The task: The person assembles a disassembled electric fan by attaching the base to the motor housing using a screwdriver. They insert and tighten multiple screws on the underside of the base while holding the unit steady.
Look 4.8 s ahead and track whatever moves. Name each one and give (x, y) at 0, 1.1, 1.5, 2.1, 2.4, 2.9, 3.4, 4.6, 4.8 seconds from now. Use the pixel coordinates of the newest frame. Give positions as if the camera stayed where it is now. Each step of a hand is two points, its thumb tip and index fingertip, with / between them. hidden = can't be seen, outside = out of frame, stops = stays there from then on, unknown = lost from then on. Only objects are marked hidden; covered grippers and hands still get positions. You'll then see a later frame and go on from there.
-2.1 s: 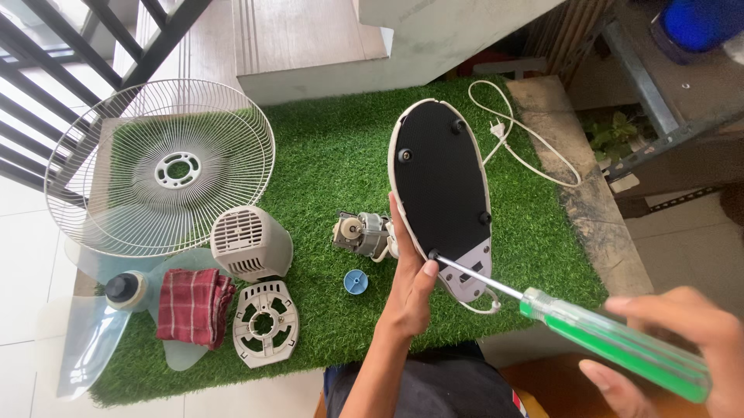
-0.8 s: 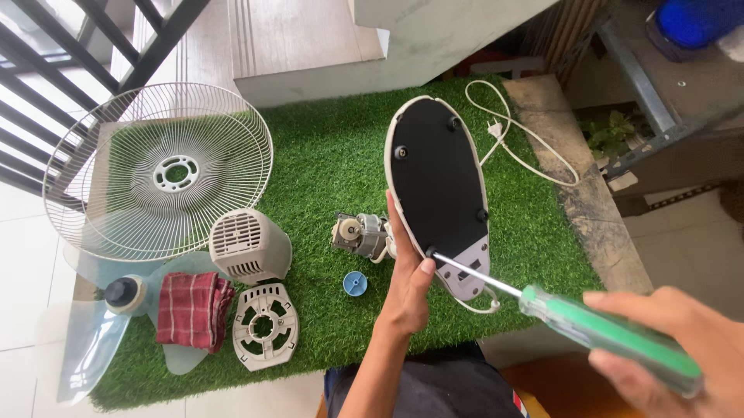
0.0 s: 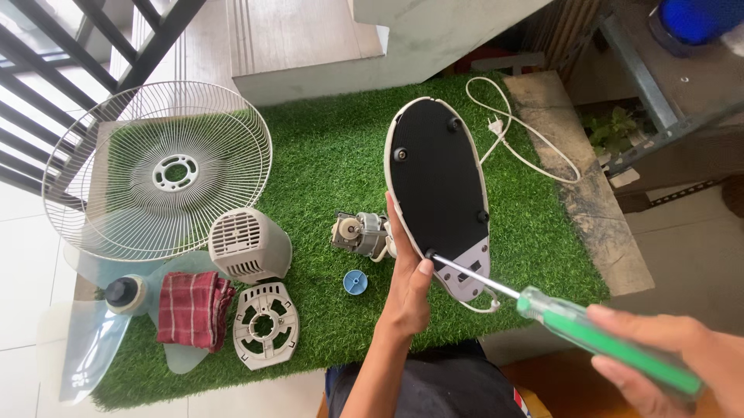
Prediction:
white fan body with black oval base plate: (437, 193) (439, 194) (438, 196) (441, 193) (443, 199) (448, 190) (441, 174) (440, 165) (438, 164)
green-handled screwdriver: (563, 318) (560, 315) (557, 321) (557, 318) (556, 318) (556, 284) (558, 245) (549, 226) (541, 235)
left hand: (433, 260)/(388, 194) (434, 264)/(388, 197) (434, 261)/(386, 196) (437, 259)/(389, 200) (452, 262)/(388, 200) (459, 245)/(393, 191) (466, 233)/(387, 175) (466, 230)/(386, 166) (463, 230)/(384, 168)
right hand: (591, 353)/(599, 304) (593, 356)/(596, 298) (584, 362)/(584, 298) (579, 353)/(576, 302) (596, 361)/(579, 303) (599, 329)/(587, 272) (590, 282)/(575, 228) (580, 269)/(573, 213) (567, 278)/(566, 224)

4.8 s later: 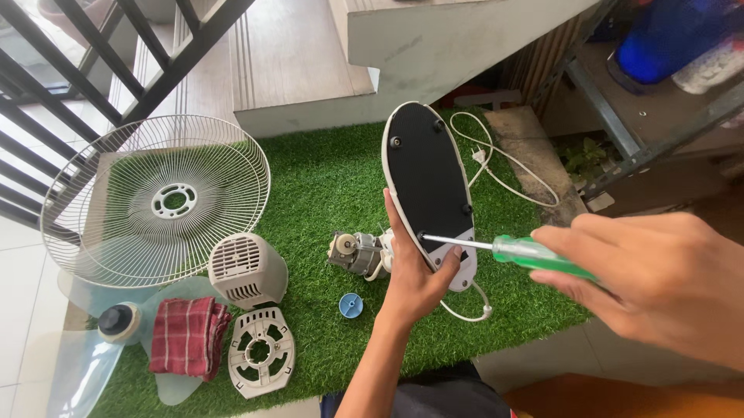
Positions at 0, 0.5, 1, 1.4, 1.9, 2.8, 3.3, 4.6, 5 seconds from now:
white fan body with black oval base plate: (428, 192) (422, 196) (387, 166) (408, 167) (419, 171) (427, 180) (427, 196) (471, 252) (490, 262)
green-handled screwdriver: (521, 251) (551, 238) (541, 280) (522, 280) (511, 276) (509, 282) (532, 277) (568, 278) (589, 294)
left hand: (454, 251)/(380, 196) (440, 238)/(377, 191) (394, 197)/(344, 155) (406, 223)/(365, 158) (426, 215)/(374, 167) (442, 227)/(381, 176) (427, 243)/(375, 183) (450, 229)/(429, 186) (474, 239)/(454, 196)
right hand: (546, 288)/(541, 240) (584, 250)/(578, 242) (582, 293)/(561, 296) (556, 301)/(537, 295) (542, 299)/(523, 289) (540, 311)/(524, 297) (569, 308)/(547, 288) (605, 314)/(602, 273) (630, 326)/(626, 282)

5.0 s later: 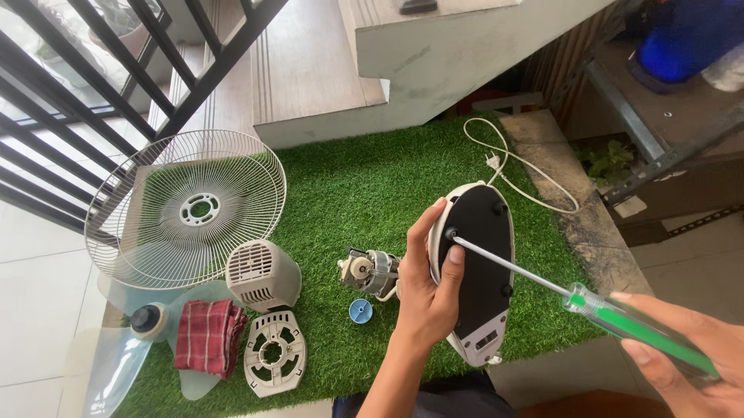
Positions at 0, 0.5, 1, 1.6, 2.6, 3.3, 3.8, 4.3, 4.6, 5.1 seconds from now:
white fan body with black oval base plate: (475, 271) (481, 276) (483, 277) (490, 278) (507, 273) (483, 272) (449, 271) (439, 263) (426, 243) (434, 239)
green-handled screwdriver: (587, 304) (591, 309) (595, 312) (610, 315) (649, 335) (604, 321) (558, 294) (532, 268) (509, 213) (515, 185)
left hand: (459, 248)/(441, 204) (462, 254)/(444, 211) (465, 255)/(446, 212) (475, 257)/(457, 213) (491, 255)/(479, 215) (459, 252)/(445, 213) (417, 252)/(403, 215) (404, 242)/(390, 207) (388, 217)/(375, 185) (395, 209)/(381, 177)
right hand: (629, 340)/(627, 293) (635, 347)/(632, 304) (641, 350)/(635, 305) (653, 353)/(651, 307) (682, 375)/(695, 328) (672, 357)/(694, 315) (579, 328)/(612, 271) (551, 298)/(562, 240) (534, 236)/(551, 197) (535, 193)/(542, 165)

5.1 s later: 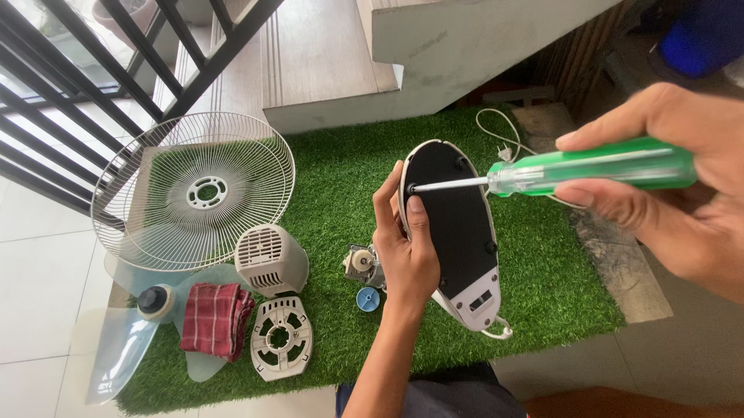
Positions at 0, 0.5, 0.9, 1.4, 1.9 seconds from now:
white fan body with black oval base plate: (453, 229) (445, 225) (446, 224) (444, 221) (438, 217)
green-handled screwdriver: (546, 174) (527, 190) (518, 180) (512, 175) (496, 179)
left hand: (415, 197)/(401, 164) (410, 193)/(397, 162) (411, 190)/(398, 158) (411, 187)/(398, 156) (403, 182)/(387, 149)
right hand: (569, 182)/(575, 155) (539, 206)/(549, 171) (527, 194)/(521, 164) (532, 206)/(515, 157) (507, 213)/(486, 161)

